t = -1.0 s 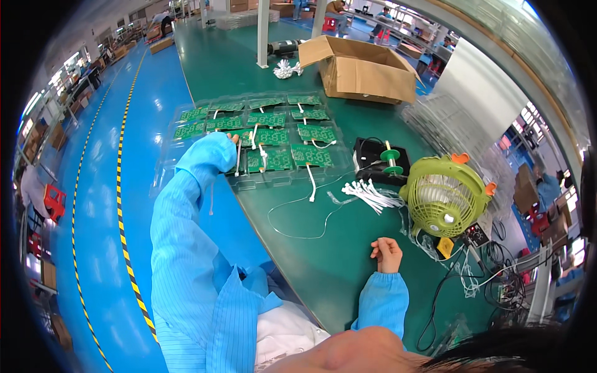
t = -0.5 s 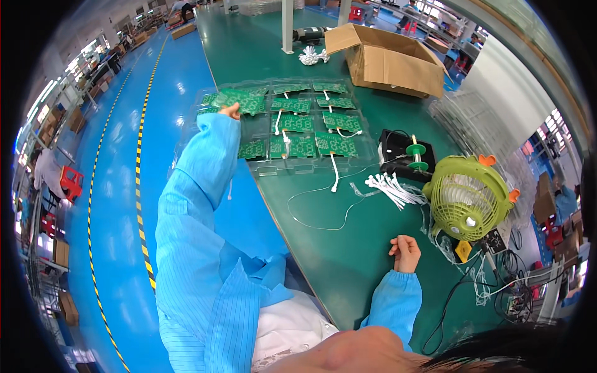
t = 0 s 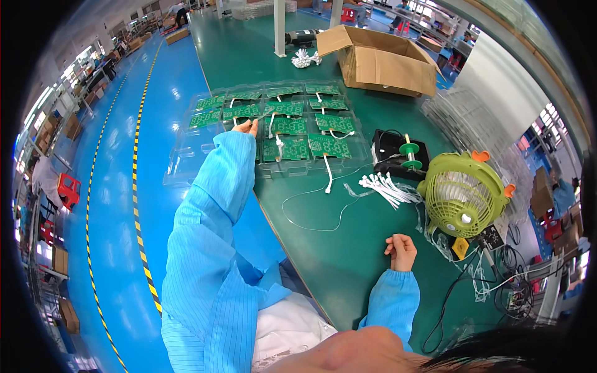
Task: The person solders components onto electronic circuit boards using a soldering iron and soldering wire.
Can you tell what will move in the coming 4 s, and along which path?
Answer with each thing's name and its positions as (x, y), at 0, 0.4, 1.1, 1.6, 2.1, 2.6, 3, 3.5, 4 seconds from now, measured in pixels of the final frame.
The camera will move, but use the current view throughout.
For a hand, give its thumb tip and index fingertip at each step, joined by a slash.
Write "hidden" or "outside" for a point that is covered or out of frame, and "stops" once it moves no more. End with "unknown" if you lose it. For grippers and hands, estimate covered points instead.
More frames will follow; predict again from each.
clear plastic tray of circuit boards: (266, 132) (266, 132) (266, 132) (276, 128) stops
green circuit board: (205, 118) (205, 118) (205, 118) (205, 118) (205, 118) (205, 118) (212, 120) (212, 103) (220, 99)
green circuit board: (210, 102) (210, 102) (210, 102) (210, 102) (210, 102) (210, 102) (210, 102) (211, 98) (221, 97)
left hand: (235, 124)/(241, 120) (247, 122)/(254, 123) (295, 119)/(288, 112) (286, 177)/(291, 159) (302, 175)/(306, 160) (194, 126)/(195, 119) (207, 126)/(207, 122) (200, 111)/(201, 107) (216, 110)/(216, 105)

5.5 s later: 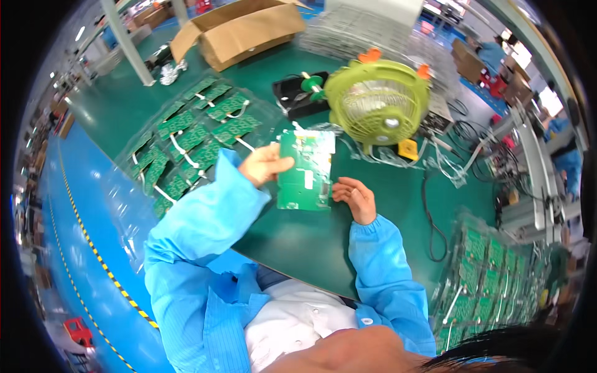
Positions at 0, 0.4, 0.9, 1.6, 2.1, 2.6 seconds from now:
green circuit board: (306, 171) (359, 194) (402, 180) (363, 216) (359, 216) (374, 236)
green circuit board: (302, 173) (350, 194) (348, 193) (333, 201) (346, 198) (346, 198)
left hand: (284, 162)/(289, 155) (343, 188)/(350, 180) (338, 191)/(343, 174) (321, 192)/(326, 170) (349, 224)/(355, 201) (359, 248)/(373, 225)
right hand: (350, 189)/(343, 182) (372, 199)/(370, 198) (409, 187)/(403, 188) (366, 215)/(371, 226) (364, 217)/(362, 232) (379, 211)/(380, 202)

